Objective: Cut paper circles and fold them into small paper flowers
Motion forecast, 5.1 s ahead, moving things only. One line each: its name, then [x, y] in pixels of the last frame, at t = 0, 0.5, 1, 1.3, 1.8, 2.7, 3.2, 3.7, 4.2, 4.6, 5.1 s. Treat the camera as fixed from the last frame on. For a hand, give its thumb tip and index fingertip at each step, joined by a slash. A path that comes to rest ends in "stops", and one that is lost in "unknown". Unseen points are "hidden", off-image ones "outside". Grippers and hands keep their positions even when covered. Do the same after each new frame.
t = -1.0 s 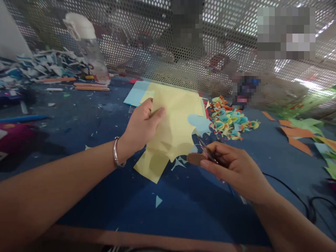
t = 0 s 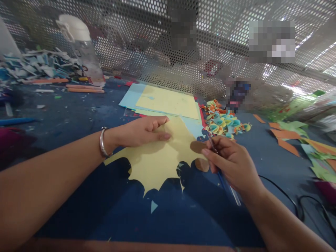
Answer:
large yellow paper sheet with scalloped edges: [160, 155] [175, 136] [186, 129] [169, 123] [168, 123] [162, 125] [164, 127] [163, 137] [166, 139] stops
small thread snips: [213, 144] [221, 144] [221, 138] [216, 147] [208, 146] [206, 146] [201, 150] [203, 148] [204, 146] [204, 147] [207, 148]
brown cardboard circle template: [198, 147] [201, 146] [203, 144] [197, 149] [192, 150] [187, 149] [188, 153] [189, 152] stops
left hand: [174, 138]/[175, 135] [198, 179]/[197, 183] [199, 160]/[194, 144] [190, 143]/[197, 151] [192, 145]/[194, 154] [190, 145]/[188, 151] [192, 150]/[192, 153] [190, 148]/[191, 152] [192, 149]/[192, 153] [190, 146]/[192, 152] [195, 154]/[184, 162]
right hand: [202, 150]/[206, 152] [206, 145]/[212, 145] [208, 144]/[215, 147] [202, 147]/[207, 150] [197, 150]/[201, 151] [198, 151]/[199, 153] [194, 156]/[195, 153] [195, 153]/[195, 150] [195, 152]/[197, 150] stops

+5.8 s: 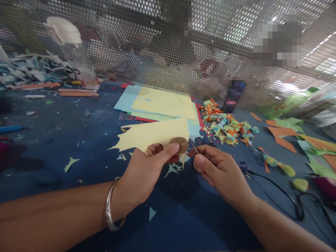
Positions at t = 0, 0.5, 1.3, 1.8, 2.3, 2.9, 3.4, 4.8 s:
large yellow paper sheet with scalloped edges: [155, 134] [161, 137] [162, 139] [161, 137] [163, 139] [165, 138] [166, 133] [180, 125]
brown cardboard circle template: [180, 145] [186, 151] [186, 153] [186, 153] [186, 153] [187, 154] [186, 154] [184, 156]
left hand: [183, 143]/[181, 145] [187, 150]/[184, 159] [189, 151]/[187, 154] [186, 151]/[184, 163] [188, 150]/[189, 154] [190, 151]/[189, 153] [191, 153]/[188, 153] [191, 155]/[183, 142]
right hand: [194, 154]/[193, 160] [198, 152]/[195, 170] [197, 152]/[197, 171] [198, 153]/[198, 173] [198, 153]/[197, 172] [198, 153]/[201, 173] stops

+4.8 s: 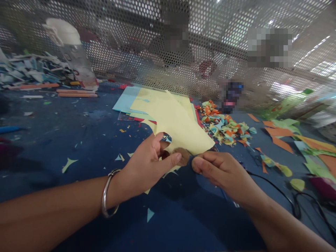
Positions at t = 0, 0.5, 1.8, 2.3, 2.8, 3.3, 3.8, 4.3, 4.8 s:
large yellow paper sheet with scalloped edges: [177, 126] [182, 130] [185, 134] [185, 129] [189, 131] [184, 136] [185, 136] [190, 136] [201, 130]
small thread snips: [193, 157] [192, 156] [192, 158] [196, 157] [200, 150] [192, 152] [193, 151] [194, 153] [193, 154]
brown cardboard circle template: [182, 156] [181, 156] [180, 158] [180, 160] [180, 149] [177, 147] [178, 147] [182, 153] [183, 156]
left hand: [188, 155]/[181, 143] [189, 153]/[181, 141] [189, 160]/[184, 141] [191, 166]/[185, 140] [187, 150]/[181, 151] [184, 144]/[178, 147] [184, 146]/[179, 147] [191, 153]/[187, 152] [190, 157]/[185, 158]
right hand: [193, 158]/[200, 175] [191, 156]/[199, 174] [193, 161]/[201, 177] [187, 164]/[189, 166] [193, 158]/[194, 163] [194, 153]/[191, 169] [195, 153]/[194, 172] [196, 154]/[198, 175] [194, 156]/[199, 175]

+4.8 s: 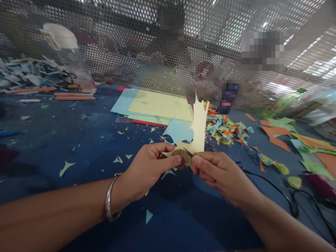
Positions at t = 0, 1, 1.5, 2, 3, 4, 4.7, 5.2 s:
large yellow paper sheet with scalloped edges: [197, 131] [206, 139] [207, 142] [209, 143] [200, 144] [199, 144] stops
small thread snips: [191, 155] [191, 156] [191, 156] [191, 156] [190, 158] [189, 160] [189, 162] [187, 163]
brown cardboard circle template: [180, 156] [180, 155] [181, 156] [180, 156] [179, 158] [178, 161] stops
left hand: [187, 157]/[183, 159] [188, 158]/[184, 158] [188, 159]/[186, 162] [187, 158]/[187, 161] [186, 162]/[191, 161] [182, 166]/[186, 168] [179, 168]/[183, 172] [177, 170]/[179, 176]
right hand: [191, 156]/[197, 175] [192, 157]/[198, 175] [193, 159]/[200, 176] [193, 158]/[199, 176] [191, 161]/[200, 177] [190, 163]/[202, 178] [189, 165]/[202, 180] [189, 166]/[203, 181]

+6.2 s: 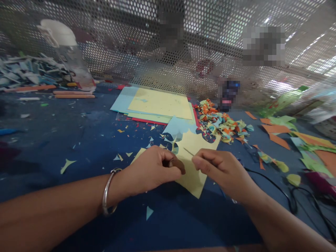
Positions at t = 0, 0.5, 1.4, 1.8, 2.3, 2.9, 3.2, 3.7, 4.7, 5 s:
large yellow paper sheet with scalloped edges: [194, 161] [194, 161] [191, 155] [185, 144] [161, 115] [156, 121] stops
small thread snips: [190, 153] [207, 141] [213, 136] [213, 134] [206, 138] [196, 143] [192, 150] [198, 158] [191, 151] [190, 153]
brown cardboard circle template: [177, 166] [168, 181] stops
small yellow paper square: [139, 155] [139, 155] [139, 155] [139, 155] [139, 155] [140, 180] [148, 173] [163, 181] [167, 165] [169, 167]
light blue paper scrap: [179, 127] [179, 127] [190, 125] [185, 122] [145, 111] [139, 110] stops
left hand: [177, 173]/[180, 181] [178, 146]/[173, 143] [186, 133]/[184, 131] [181, 123]/[179, 120] [147, 105]/[145, 106] [147, 166]/[148, 156] [152, 159]/[154, 156] [179, 165]/[175, 163] [180, 157]/[177, 158] [181, 160]/[179, 159]
right hand: [192, 158]/[202, 173] [210, 143]/[206, 154] [214, 140]/[210, 150] [215, 138]/[211, 148] [207, 140]/[207, 151] [193, 149]/[199, 158] [187, 155]/[193, 161] [184, 160]/[189, 165] [193, 155]/[195, 167] [192, 159]/[196, 172]

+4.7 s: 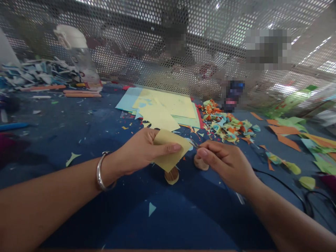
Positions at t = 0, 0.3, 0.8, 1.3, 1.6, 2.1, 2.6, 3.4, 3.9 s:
small thread snips: [195, 146] [194, 147] [194, 147] [194, 150] [193, 150] [192, 151] [192, 152] [190, 155] [189, 156]
small yellow paper square: [171, 150] [173, 153] [173, 154] [172, 157] [172, 160] [172, 164] [172, 169] [172, 178] [172, 182]
left hand: [184, 150]/[181, 151] [185, 152]/[183, 153] [185, 153]/[183, 154] [185, 151]/[182, 155] [189, 154]/[184, 158] [190, 156]/[185, 158] [192, 161]/[187, 161] [195, 168]/[188, 170] [195, 170]/[186, 174]
right hand: [197, 148]/[199, 163] [197, 152]/[201, 167] [197, 151]/[203, 169] [197, 154]/[205, 172] [196, 155]/[204, 172] [196, 154]/[205, 172] [195, 156]/[206, 173] [193, 159]/[207, 175] [192, 160]/[212, 175]

